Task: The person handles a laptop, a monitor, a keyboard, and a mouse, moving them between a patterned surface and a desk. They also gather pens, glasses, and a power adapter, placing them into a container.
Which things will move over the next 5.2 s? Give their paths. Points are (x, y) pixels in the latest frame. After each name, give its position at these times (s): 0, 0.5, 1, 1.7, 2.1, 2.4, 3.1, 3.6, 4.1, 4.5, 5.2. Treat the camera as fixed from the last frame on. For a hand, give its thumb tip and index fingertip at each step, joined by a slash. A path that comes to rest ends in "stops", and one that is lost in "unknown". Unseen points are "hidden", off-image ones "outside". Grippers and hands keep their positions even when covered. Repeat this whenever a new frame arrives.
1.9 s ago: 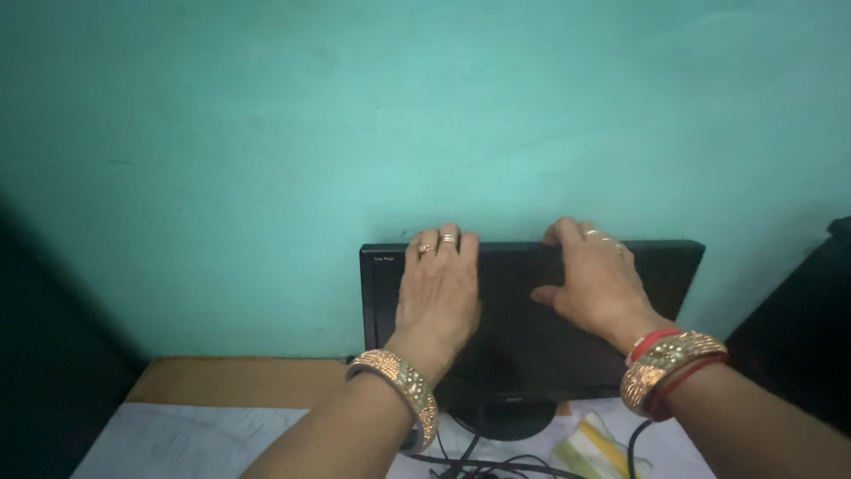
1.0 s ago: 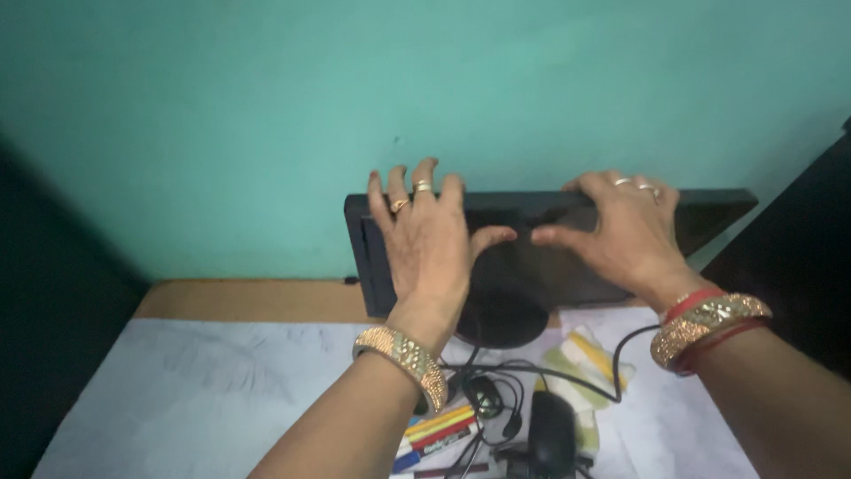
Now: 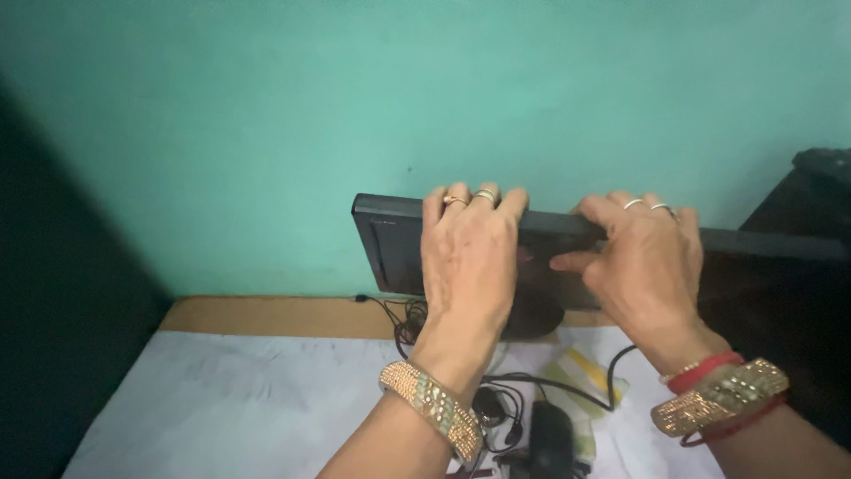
black computer monitor: (561, 267) (618, 284) hidden hidden hidden hidden hidden hidden hidden hidden hidden
left hand: (517, 243)/(517, 210) (546, 242)/(553, 171) unknown
right hand: (555, 261)/(580, 219) (604, 259)/(657, 195) unknown

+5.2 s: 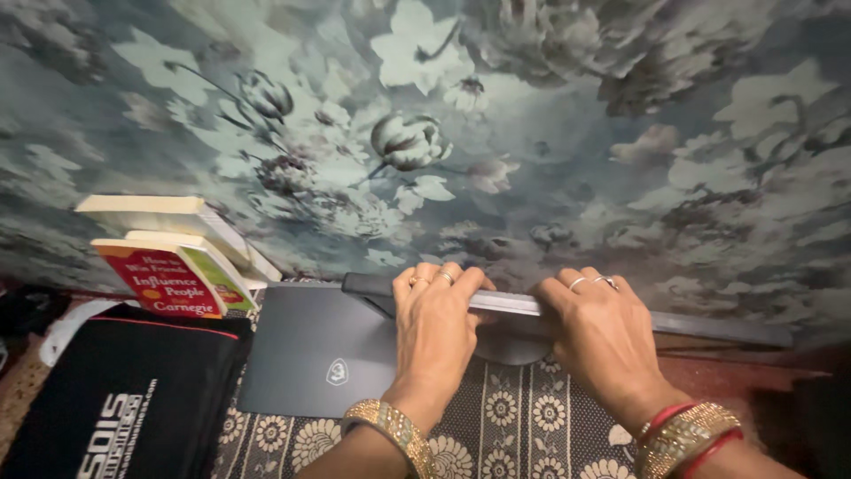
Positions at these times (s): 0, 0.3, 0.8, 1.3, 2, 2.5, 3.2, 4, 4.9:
black computer monitor: (529, 319) (525, 318) (523, 317) (517, 318) (505, 312) (496, 313) (493, 311) (523, 328) (618, 432)
left hand: (482, 314)/(486, 291) (481, 314)/(485, 292) (472, 304)/(467, 285) (459, 309)/(454, 290) (452, 302)/(447, 286) (448, 288)/(447, 275) (456, 315)/(448, 270) (471, 346)/(469, 293) (688, 370)/(679, 331)
right hand: (561, 324)/(546, 304) (552, 326)/(543, 307) (539, 326)/(536, 296) (540, 311)/(528, 293) (528, 311)/(514, 292) (521, 307)/(511, 284) (520, 300)/(511, 277) (567, 336)/(566, 303) outside

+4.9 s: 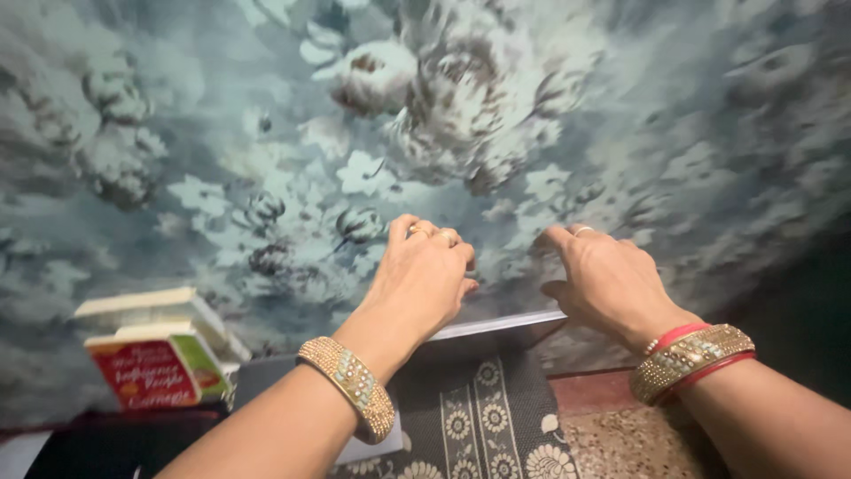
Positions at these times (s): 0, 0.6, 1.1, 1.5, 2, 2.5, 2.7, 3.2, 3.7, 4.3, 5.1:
left hand: (471, 288)/(460, 271) (689, 247)/(683, 218) outside unknown
right hand: (549, 292)/(545, 252) (753, 255)/(779, 186) outside unknown

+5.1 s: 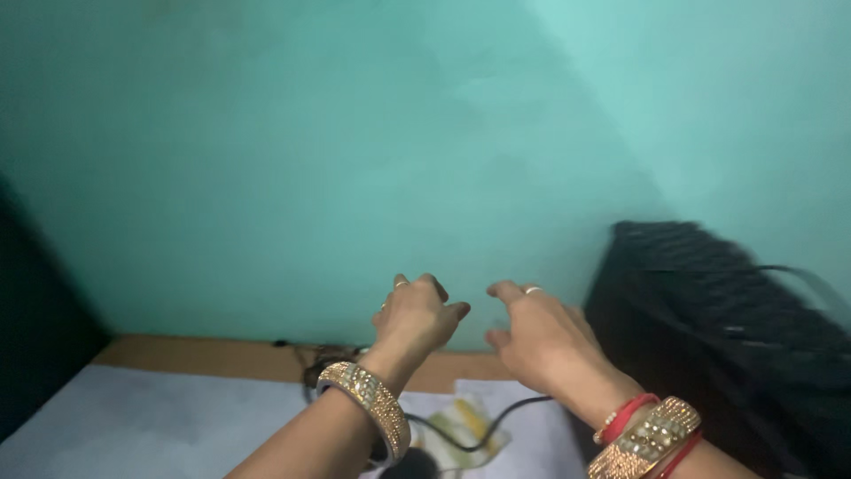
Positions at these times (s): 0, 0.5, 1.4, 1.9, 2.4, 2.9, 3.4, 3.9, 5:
thick black power cable: (445, 439) (384, 404) (453, 242) (582, 235) outside outside (684, 330) (688, 329) (779, 354)
left hand: (465, 310)/(436, 294) (368, 344)/(352, 339) (386, 266)/(362, 294) (532, 132)/(542, 163) outside/(758, 148) outside/(831, 247) (847, 354)/(781, 311) (825, 363)/(794, 304) outside/(826, 395)
right hand: (492, 334)/(496, 289) (391, 408)/(405, 372) (535, 260)/(536, 270) (627, 198)/(552, 264) outside outside outside (835, 338)/(810, 304) outside

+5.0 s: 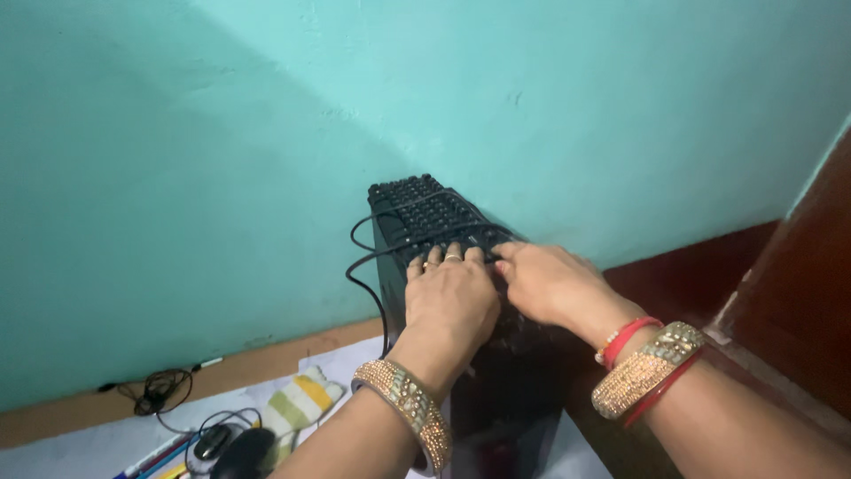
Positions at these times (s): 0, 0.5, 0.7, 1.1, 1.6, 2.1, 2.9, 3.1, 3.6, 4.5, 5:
thick black power cable: (425, 239) (415, 257) stops
black keyboard: (452, 239) (452, 239) (452, 239) (452, 239) (452, 239) (452, 239) (452, 239) (452, 239) (452, 239) (458, 249) (506, 252)
black computer tower: (485, 373) (485, 373) (485, 373) (485, 373) (485, 373) (485, 373) (485, 373) (485, 373) (485, 373) (485, 373) (496, 358)
left hand: (485, 274)/(472, 258) (515, 328)/(505, 300) (515, 389)/(509, 311) outside/(436, 423) outside outside outside outside (224, 475)/(198, 435) (449, 254)/(397, 239) (477, 227)/(413, 214)
right hand: (503, 265)/(499, 250) (528, 316)/(525, 301) (530, 343)/(527, 312) outside/(540, 452) outside/(559, 458) outside outside outside outside/(251, 422) (499, 262)/(529, 240) (478, 269)/(521, 238)

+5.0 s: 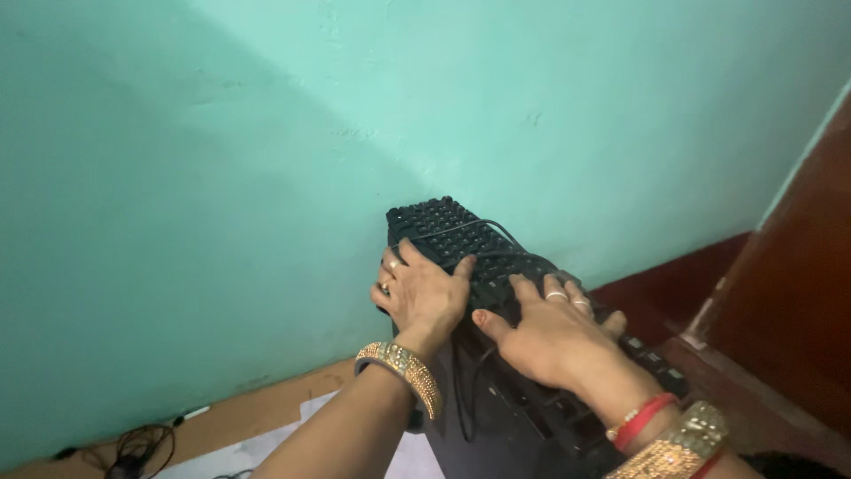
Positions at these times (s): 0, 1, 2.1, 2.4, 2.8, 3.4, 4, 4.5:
black keyboard: (505, 293) (476, 276) (460, 291) (449, 300) (448, 309) (466, 313) (474, 304) (485, 320)
black computer tower: (499, 419) (450, 378) (450, 409) (458, 431) (465, 455) (475, 458) (473, 445) (476, 451)
left hand: (471, 261)/(400, 246) (414, 211)/(372, 221) (363, 245)/(302, 266) (341, 262)/(272, 292) (332, 278)/(253, 319) (346, 280)/(270, 309) (347, 274)/(274, 301) (351, 280)/(282, 304)
right hand: (477, 316)/(520, 277) (449, 369)/(500, 267) (489, 407)/(484, 277) (497, 421)/(473, 280) (518, 426)/(474, 288) (505, 346)/(496, 297) (629, 295)/(658, 273) (641, 317)/(626, 332)

